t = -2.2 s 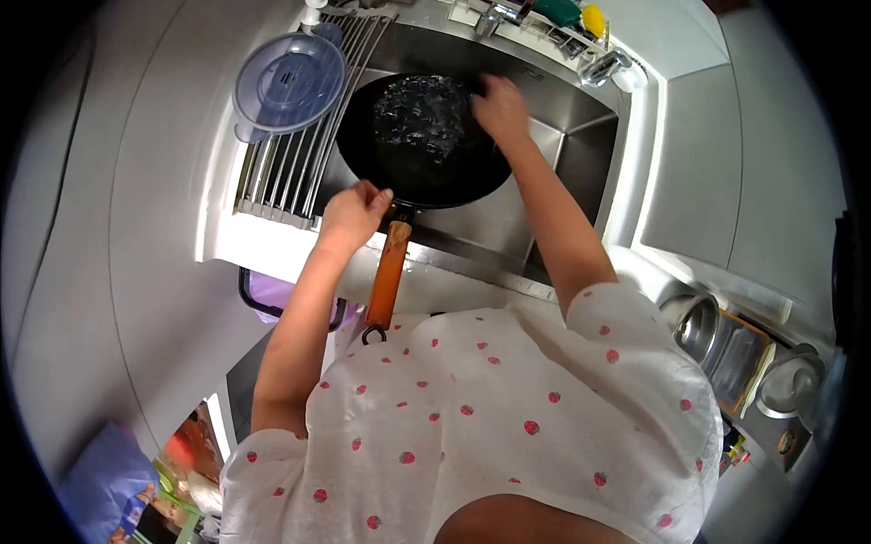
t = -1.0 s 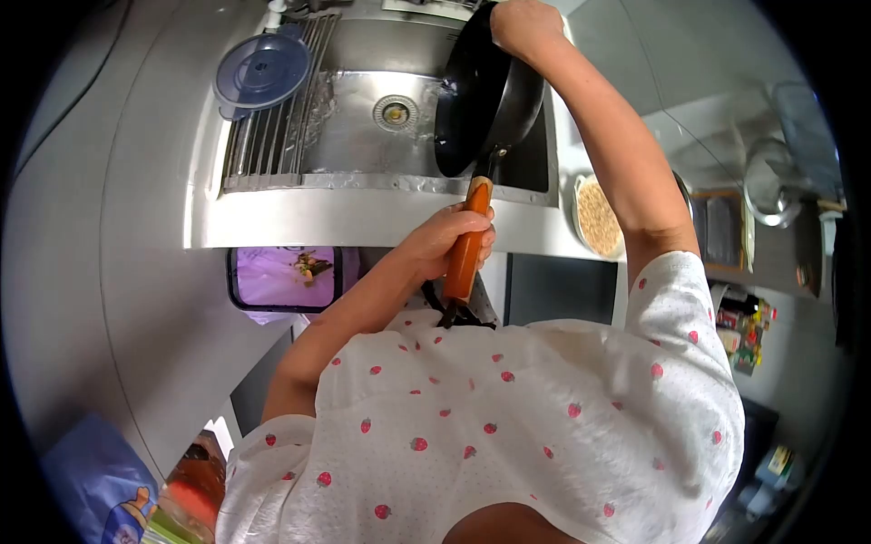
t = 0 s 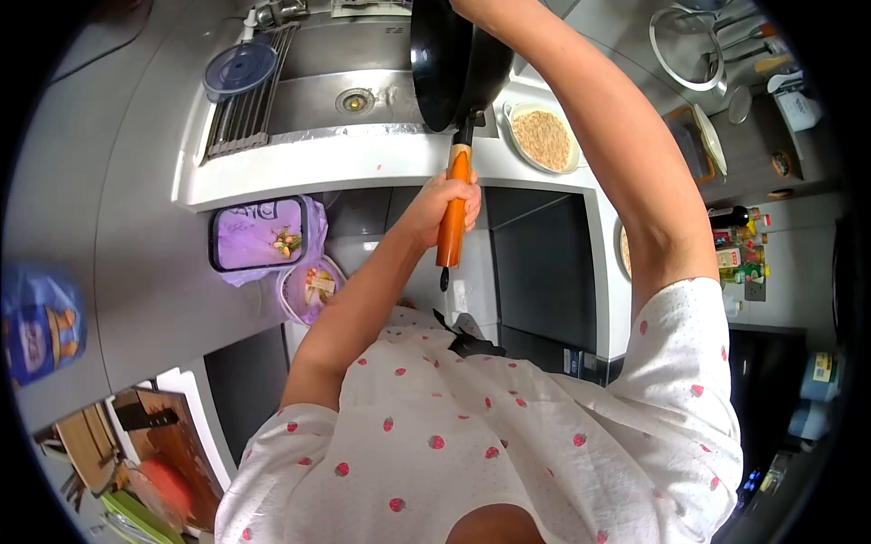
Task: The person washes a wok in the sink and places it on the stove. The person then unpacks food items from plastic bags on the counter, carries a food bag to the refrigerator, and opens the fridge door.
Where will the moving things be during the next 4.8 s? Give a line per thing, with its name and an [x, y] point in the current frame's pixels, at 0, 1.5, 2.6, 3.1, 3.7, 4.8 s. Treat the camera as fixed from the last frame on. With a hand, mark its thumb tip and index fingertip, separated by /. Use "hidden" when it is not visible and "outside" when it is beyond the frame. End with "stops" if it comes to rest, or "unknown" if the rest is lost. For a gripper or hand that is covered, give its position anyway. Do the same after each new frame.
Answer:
black wok with orange handle: [460, 54] [483, 165] outside outside outside outside
left hand: [471, 190]/[474, 180] [380, 318]/[384, 300] outside outside outside outside
right hand: outside [557, 252]/[572, 239] outside outside outside outside

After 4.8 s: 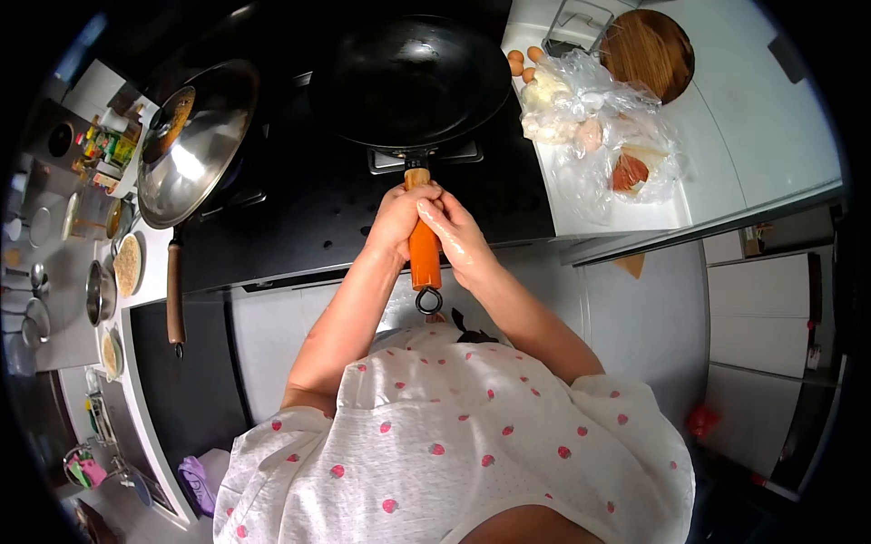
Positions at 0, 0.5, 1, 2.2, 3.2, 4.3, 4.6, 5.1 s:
left hand: [435, 187]/[437, 187] [409, 191]/[432, 202] [385, 260]/[406, 251] [387, 269]/[399, 252] [407, 269]/[415, 252] [402, 272]/[408, 251] [403, 273]/[410, 250] [363, 318]/[378, 311]
right hand: [421, 202]/[423, 186] [443, 200]/[426, 212] [453, 241]/[436, 238] [433, 250]/[406, 262] [429, 253]/[412, 259] [433, 256]/[412, 268] [429, 257]/[414, 270] [434, 322]/[416, 322]

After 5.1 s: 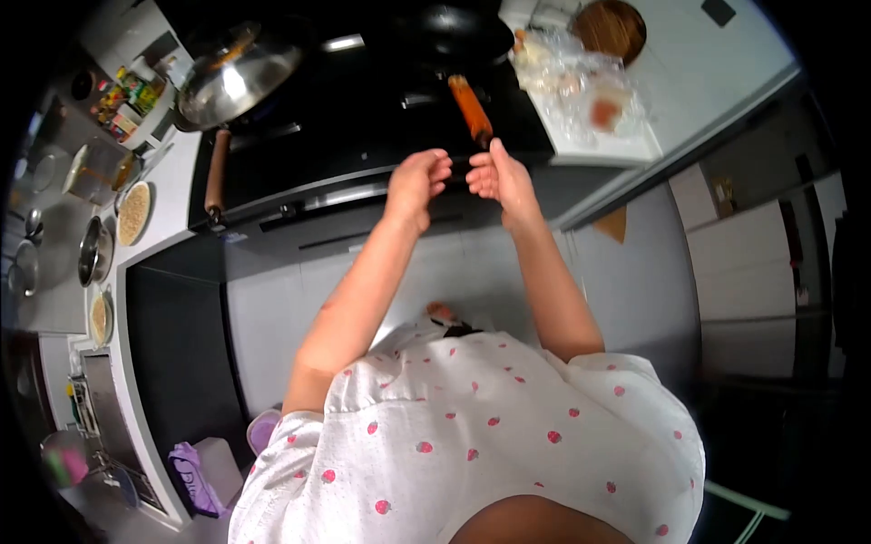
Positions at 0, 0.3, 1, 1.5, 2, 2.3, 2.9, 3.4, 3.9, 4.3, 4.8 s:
left hand: [433, 154]/[442, 154] [380, 207]/[390, 220] [373, 220]/[380, 219] [398, 196]/[410, 197] [429, 190]/[438, 190] [423, 187]/[436, 191] [464, 172]/[470, 188] [567, 122]/[561, 118] [590, 113]/[564, 95] [578, 120]/[575, 99] [576, 110]/[571, 102]
right hand: [496, 143]/[474, 163] [482, 219]/[477, 221] [410, 190]/[407, 193] [442, 187]/[443, 177] [449, 192]/[443, 187] [442, 196]/[435, 190] [516, 162]/[518, 155] [597, 149]/[597, 143] [588, 131]/[585, 123] [634, 110]/[637, 103] [622, 96]/[621, 95]

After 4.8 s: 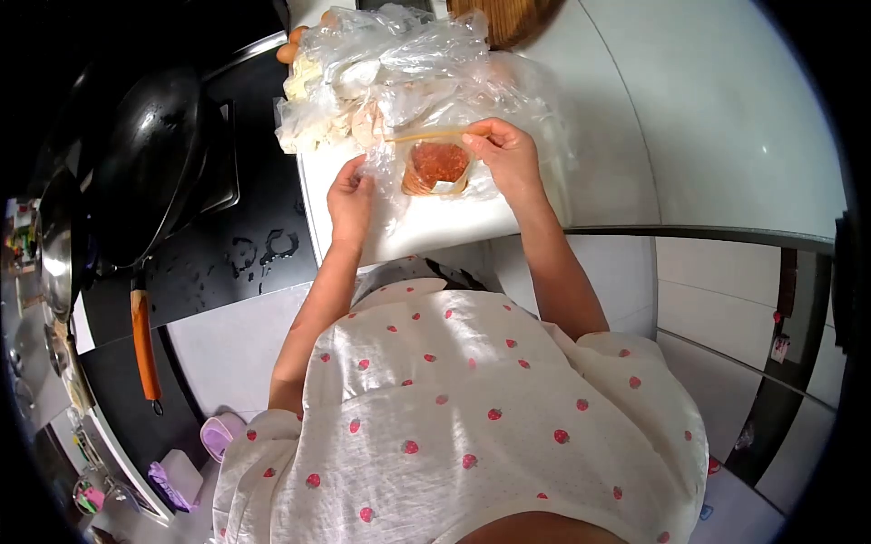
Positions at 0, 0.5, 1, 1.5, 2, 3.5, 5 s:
clear bag of red meat: [438, 166] [461, 148] [468, 149] stops
clear bag of flat dough pieces: [327, 125] [327, 125] [327, 125] [327, 125] [333, 160] [329, 156] [301, 179]
clear bag of white dough: [359, 73] [359, 73] [359, 73] [344, 90] [328, 109] [335, 89] [344, 86]
left hand: [372, 178]/[367, 159] [369, 175]/[370, 162] [368, 181]/[375, 176] [384, 201]/[388, 183] [319, 177]/[286, 157] [374, 209]/[375, 175] [313, 87]/[326, 89]
right hand: [465, 139]/[464, 134] [513, 118]/[510, 104] [406, 151]/[383, 147] [332, 86]/[306, 86] [368, 96]/[367, 97] [365, 83]/[353, 72] [373, 39]/[366, 28]

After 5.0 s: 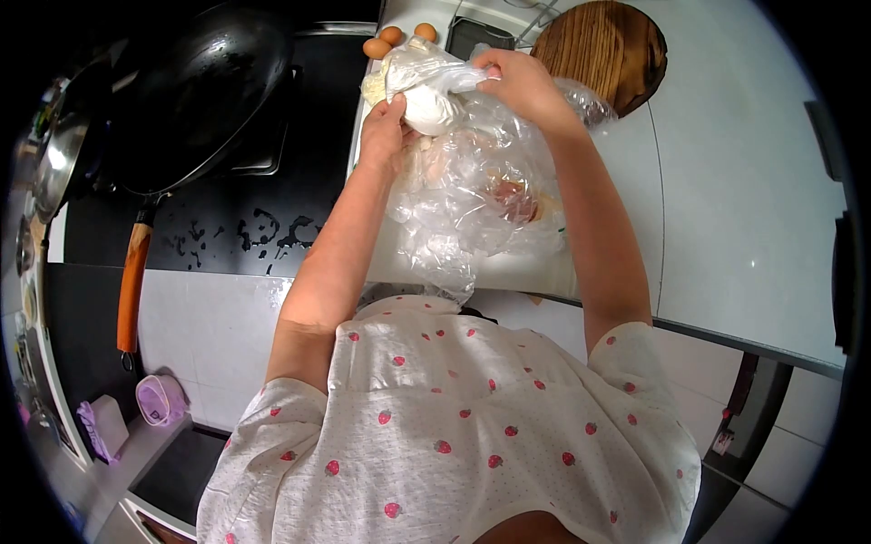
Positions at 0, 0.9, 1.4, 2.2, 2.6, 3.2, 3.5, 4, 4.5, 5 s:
labelled clear bag of pale noodles: [425, 63] [425, 63] [425, 63] [448, 44] [431, 11] [368, 72] [391, 101] [467, 120] [463, 132] [464, 143]
clear bag of white dough: [433, 107] [433, 121] [408, 126] [408, 126] hidden hidden hidden hidden hidden hidden
left hand: [403, 95]/[412, 102] [439, 159]/[453, 146] [435, 169]/[453, 153] [435, 163]/[449, 150] [402, 84]/[391, 73] [367, 90]/[371, 70] [359, 97]/[379, 82] [372, 113]/[405, 97] [369, 120]/[404, 99] [370, 124]/[402, 99]
right hand: [484, 80]/[480, 66] [478, 97]/[465, 77] [453, 128]/[460, 114] [486, 28]/[489, 28] outside [473, 19]/[454, 13] [444, 46]/[438, 47] [458, 41]/[452, 51] stops

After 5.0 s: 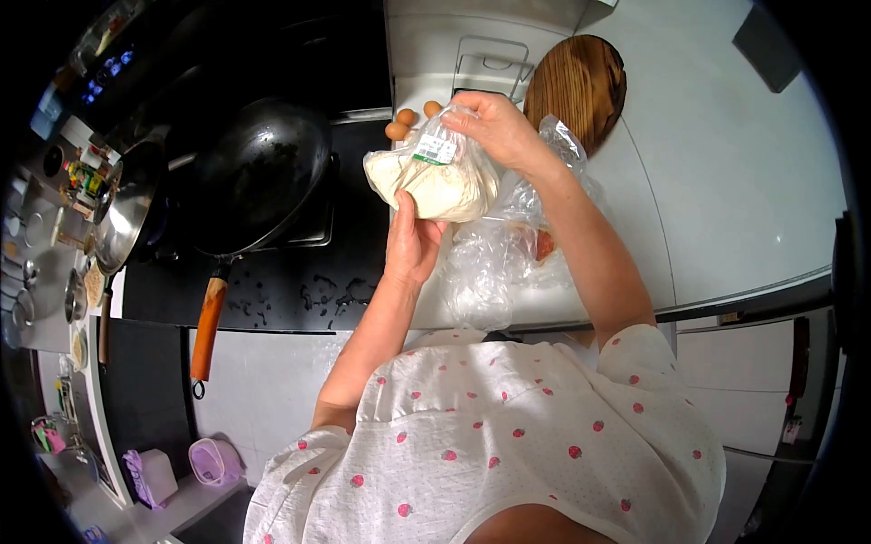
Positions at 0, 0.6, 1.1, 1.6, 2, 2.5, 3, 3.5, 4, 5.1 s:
labelled clear bag of pale noodles: [434, 175] [440, 149] [423, 159] [423, 188] [397, 224] [371, 296] [368, 353] [371, 344] [390, 345] [395, 285]
left hand: [399, 190]/[420, 169] [404, 164]/[424, 152] unknown
right hand: [443, 119]/[442, 127] [448, 69]/[444, 81] [447, 132]/[442, 118] [436, 119]/[430, 113] [393, 162]/[388, 156] [358, 281]/[351, 275] [369, 340]/[358, 332] [373, 331]/[364, 318] [467, 245]/[465, 232] [475, 169]/[475, 164]

